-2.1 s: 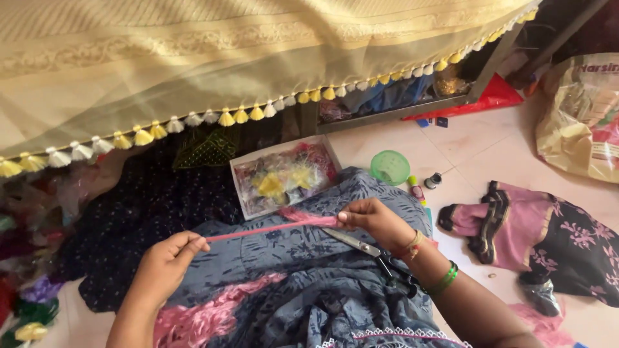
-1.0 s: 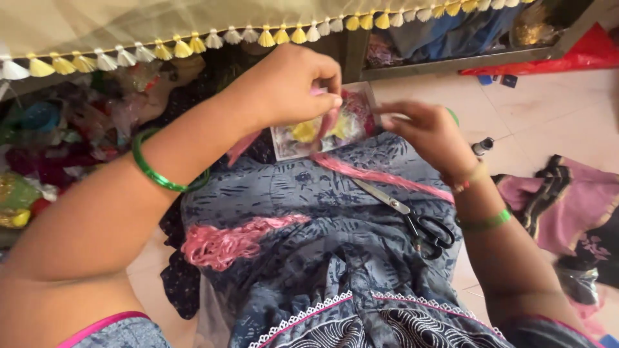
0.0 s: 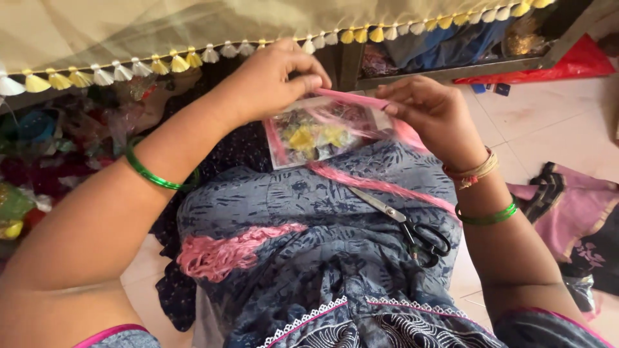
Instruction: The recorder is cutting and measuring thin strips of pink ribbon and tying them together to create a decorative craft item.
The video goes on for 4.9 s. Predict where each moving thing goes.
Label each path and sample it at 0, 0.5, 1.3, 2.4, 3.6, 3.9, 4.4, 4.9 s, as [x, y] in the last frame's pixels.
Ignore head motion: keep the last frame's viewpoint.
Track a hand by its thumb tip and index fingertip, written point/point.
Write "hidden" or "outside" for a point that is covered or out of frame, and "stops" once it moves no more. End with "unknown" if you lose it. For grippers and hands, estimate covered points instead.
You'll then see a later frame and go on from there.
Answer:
pink thread bundle: [350, 99] [351, 105] [352, 137] [129, 228] [326, 140] [305, 155] [297, 181] [290, 172]
left hand: [317, 82]/[322, 77] [322, 70]/[314, 67] [294, 126]/[295, 138] [90, 236]/[92, 234] [280, 128]/[281, 130] [248, 156]/[248, 155] [361, 169]/[360, 162] [360, 179]/[357, 177]
right hand: [389, 108]/[386, 105] [399, 151]/[394, 156] [423, 146]/[417, 151] [283, 182]/[286, 185] [386, 153]/[379, 159] [370, 153]/[366, 159] [370, 169]/[368, 172] [381, 182]/[380, 187]

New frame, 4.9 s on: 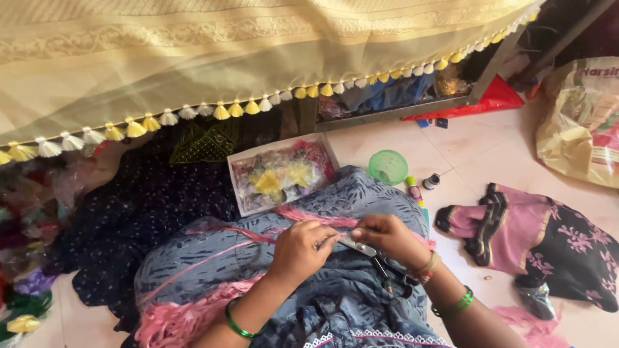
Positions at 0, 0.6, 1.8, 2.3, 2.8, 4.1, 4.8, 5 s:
black-handled scissors: [372, 253] [415, 280] [373, 266] [383, 282] stops
pink thread bundle: [266, 237] [316, 205] [292, 211] [300, 194] [296, 200] [277, 333] [320, 277] [320, 281]
left hand: [337, 238]/[333, 235] [316, 204]/[308, 206] [294, 194]/[290, 199] [300, 195]/[294, 195] [296, 199]/[292, 200] outside [318, 225]/[319, 217] [316, 225]/[315, 220]
right hand: [356, 236]/[356, 239] [433, 308]/[428, 293] [382, 305]/[384, 291] [428, 230]/[425, 224] [380, 197]/[379, 193] [383, 139]/[380, 132] [334, 232]/[332, 225] [335, 235]/[332, 228]

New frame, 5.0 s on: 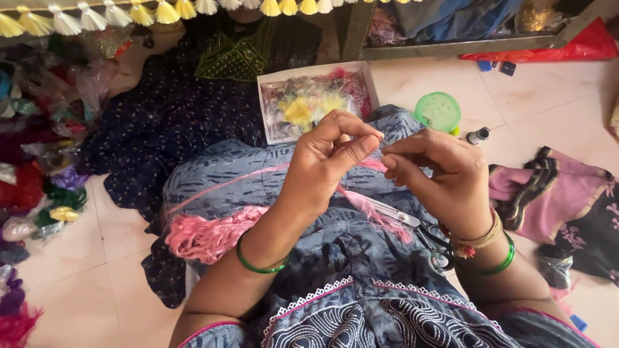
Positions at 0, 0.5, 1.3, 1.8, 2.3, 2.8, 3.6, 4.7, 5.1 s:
pink thread bundle: [366, 205] [362, 210] [375, 211] [375, 214] [367, 212] [410, 144] [358, 144] outside outside
steel needle: [381, 150] [379, 155] [384, 161] [376, 159] [372, 183] [366, 210] [374, 114] [463, 287] [463, 287]
left hand: [372, 144]/[372, 138] [374, 152]/[375, 144] [384, 172]/[383, 164] [376, 165]/[374, 160] [370, 167]/[372, 163] [388, 184]/[383, 181] [370, 108]/[370, 120] [316, 149]/[308, 149] [312, 165]/[306, 160]
right hand: [392, 159]/[391, 151] [385, 162]/[387, 153] [392, 161]/[394, 163] [390, 162]/[395, 149] [388, 163]/[391, 156] [450, 118]/[448, 103] [388, 142]/[387, 135] outside [485, 221]/[487, 219]

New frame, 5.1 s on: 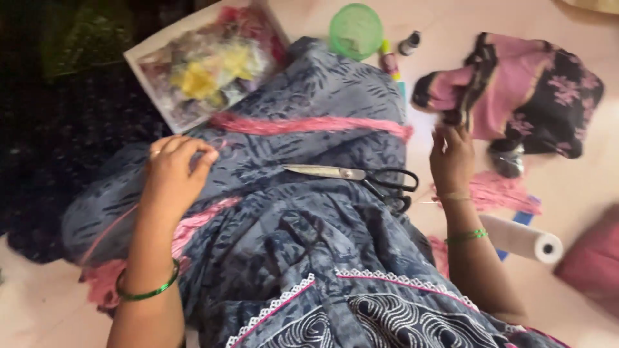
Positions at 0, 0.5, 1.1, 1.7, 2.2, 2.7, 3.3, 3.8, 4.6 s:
thick pink thread bundle: [311, 124] [344, 130] [329, 80] [319, 36] [291, 66] [300, 97] [287, 114] [291, 124] [248, 145]
left hand: [216, 153]/[207, 149] [329, 106]/[329, 107] [301, 57]/[296, 42] [253, 9]/outside [303, 32]/[298, 23] [231, 89]/[231, 97] [256, 120]/[251, 124] [233, 138]/[239, 147] [181, 86]/[190, 100]
right hand: [436, 134]/[437, 131] [382, 132]/[382, 130] [327, 71]/[320, 54] [388, 49]/[380, 46] [335, 51]/[322, 7] [373, 109]/[365, 119] [375, 80]/[369, 55] [344, 100]/[341, 105] [419, 81]/[419, 73]

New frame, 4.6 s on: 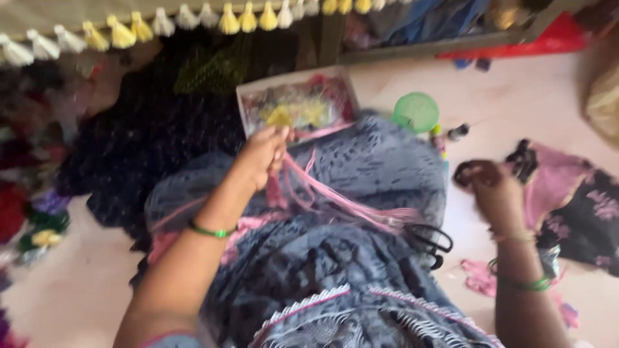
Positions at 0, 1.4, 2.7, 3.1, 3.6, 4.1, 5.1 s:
black-handled scissors: [411, 234] [411, 234] [411, 234] [411, 234] [427, 245] [405, 221] [399, 229]
thick pink thread bundle: [314, 186] [331, 182] [343, 181] stops
pink thread bundle: hidden hidden [401, 187] [402, 188] [352, 181] [346, 178] [320, 169]
left hand: [289, 130]/[291, 140] [16, 222]/[19, 223] [408, 192]/[409, 163] [397, 189]/[397, 185] [362, 165]/[356, 166] [345, 145]/[342, 148] [309, 141]/[303, 140]
right hand: [466, 168]/[467, 162] [405, 181]/[404, 181] [400, 184]/[396, 188] [410, 189]/[408, 195] [450, 278]/[444, 252] [420, 266]/[415, 262] [431, 257]/[423, 237]

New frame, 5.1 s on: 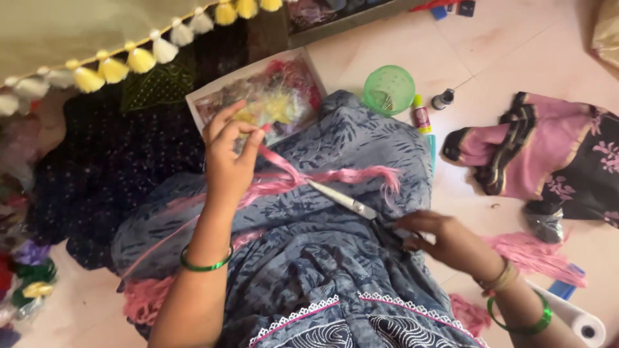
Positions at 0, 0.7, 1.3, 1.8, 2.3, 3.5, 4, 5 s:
black-handled scissors: [372, 215] [364, 197] stops
pink thread bundle: [279, 161] [269, 156] [270, 152] [231, 283] [231, 286] [292, 207] [293, 209] [369, 109]
steel needle: hidden hidden hidden [414, 67] [402, 49] [321, 162] [326, 186] hidden
left hand: [261, 133]/[255, 132] [257, 144]/[250, 147] [266, 146]/[266, 144] [313, 333]/[342, 334] outside [312, 156]/[313, 151] [320, 170]/[318, 165] [306, 176]/[304, 172]
right hand: [411, 237]/[401, 217] [384, 117]/[385, 117] [406, 86]/[397, 85] [413, 75]/[413, 61] [394, 68]/[400, 61] [327, 172]/[328, 166] [332, 171]/[328, 157] [477, 22]/[478, 23]

